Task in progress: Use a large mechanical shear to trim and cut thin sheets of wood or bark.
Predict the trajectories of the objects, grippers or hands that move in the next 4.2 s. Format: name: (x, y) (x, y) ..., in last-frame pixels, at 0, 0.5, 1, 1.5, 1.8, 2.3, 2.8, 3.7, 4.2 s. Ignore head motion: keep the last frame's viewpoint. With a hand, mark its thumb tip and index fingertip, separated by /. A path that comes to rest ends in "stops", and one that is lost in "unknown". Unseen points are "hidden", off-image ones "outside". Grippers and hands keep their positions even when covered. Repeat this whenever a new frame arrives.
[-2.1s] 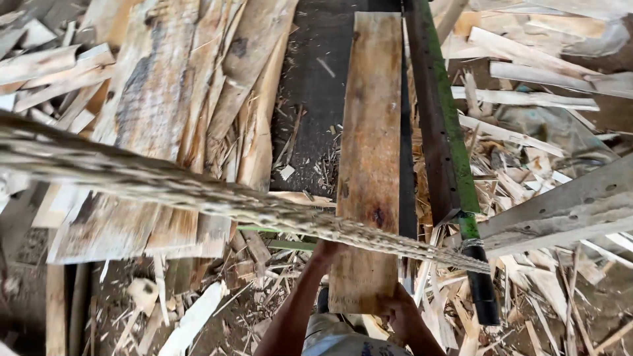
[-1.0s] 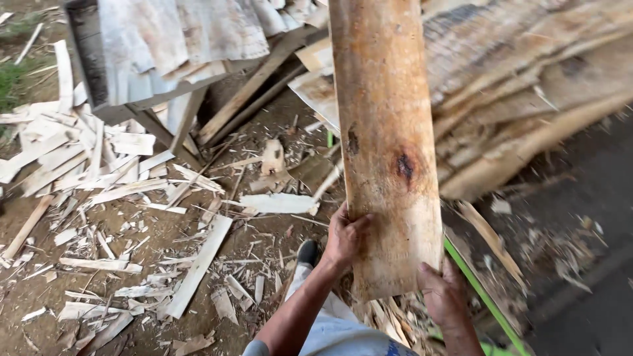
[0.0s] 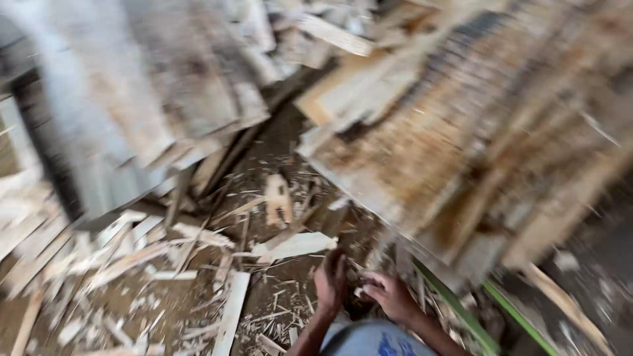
wide wood sheet with a dark ragged edge: (455, 119) (455, 119) (485, 110) (466, 105) (482, 101) (485, 128) (473, 135) outside outside
left hand: (342, 260)/(338, 250) (392, 233)/(389, 206) (400, 216)/(405, 210) (374, 210)/(352, 181) (368, 199)/(332, 178) (341, 214)/(338, 212) (352, 232)/(349, 221) (433, 273)/(431, 274) (492, 325)/(477, 319)
right hand: (366, 287)/(362, 274) (420, 300)/(414, 289) (425, 237)/(419, 229) (410, 212)/(431, 218) (419, 207)/(449, 197) (443, 246)/(475, 244) (448, 237)/(482, 228) outside/(615, 354) outside

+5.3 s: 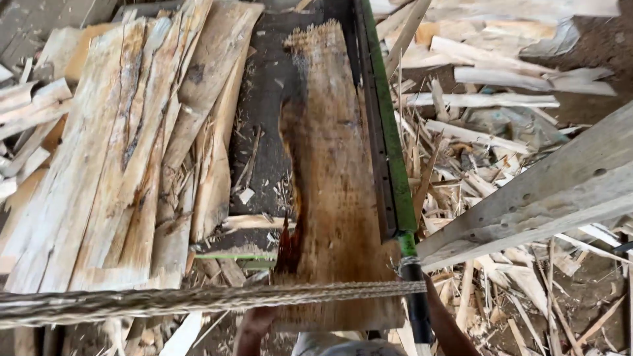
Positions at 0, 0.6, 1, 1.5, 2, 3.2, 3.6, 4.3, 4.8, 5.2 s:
wide wood sheet with a dark ragged edge: (334, 173) (336, 168) (334, 166) (326, 162) (325, 162) (318, 167) (313, 169) (309, 162) (291, 207) (295, 221)
green shear blade with black handle: (391, 148) (391, 148) (391, 148) (369, 158) (368, 162) (355, 165) (357, 162) (371, 155) (366, 176) (366, 176)
left hand: (286, 300)/(281, 280) (295, 273)/(285, 252) (293, 265)/(289, 239) (286, 249)/(281, 222) (286, 242)/(281, 217) (281, 246)/(277, 222) (272, 265)/(254, 252) (325, 260)/(325, 234) (322, 283)/(305, 254) (321, 285)/(311, 254)
right hand: (417, 268)/(407, 272) (399, 258)/(404, 252) (439, 268)/(429, 253) (392, 306)/(401, 260) (399, 300)/(413, 256) (387, 303)/(398, 288) (387, 301)/(400, 292) (399, 299)/(407, 286) (394, 313)/(387, 294) (339, 253)/(348, 244)

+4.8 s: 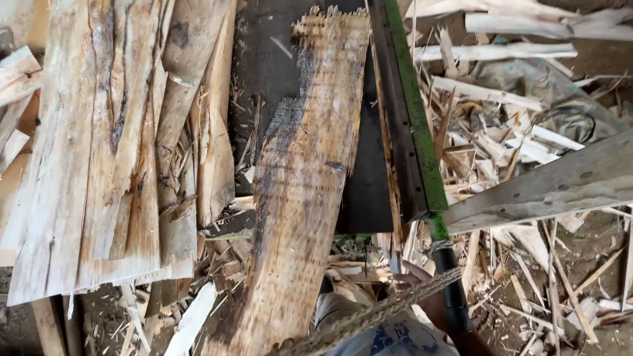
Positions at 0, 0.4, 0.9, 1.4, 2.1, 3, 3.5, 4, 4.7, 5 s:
wide wood sheet with a dark ragged edge: (305, 178) (307, 192) (306, 195) (300, 193) (304, 201) (303, 201) (306, 202) (316, 204) stops
left hand: (339, 255)/(321, 227) (335, 256)/(325, 226) (322, 282)/(319, 254) (318, 282)/(315, 256) (318, 288)/(317, 262) (322, 291)/(318, 260) (323, 292)/(318, 260) (326, 294)/(323, 268) (331, 293)/(329, 268) (325, 297)/(324, 271)
right hand: (413, 284)/(404, 264) (354, 225)/(362, 214) (352, 194)/(355, 192) (341, 234)/(342, 238) (358, 187)/(369, 170) (348, 230)/(348, 229) (372, 190)/(372, 196) (401, 182)/(398, 186) (347, 222)/(350, 225) (377, 211)/(380, 213)

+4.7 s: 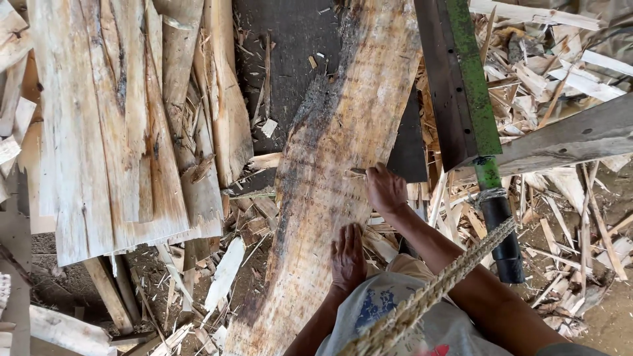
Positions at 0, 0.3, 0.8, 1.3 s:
wide wood sheet with a dark ragged edge: (331, 163) (334, 159) (320, 155) (281, 137)
left hand: (358, 248)/(354, 224) (354, 253)/(350, 228) (308, 306)/(302, 287) (271, 303)/(263, 289)
right hand: (370, 174)/(374, 177) (404, 159)/(407, 161) (367, 201)/(366, 193) (274, 200)/(278, 183)

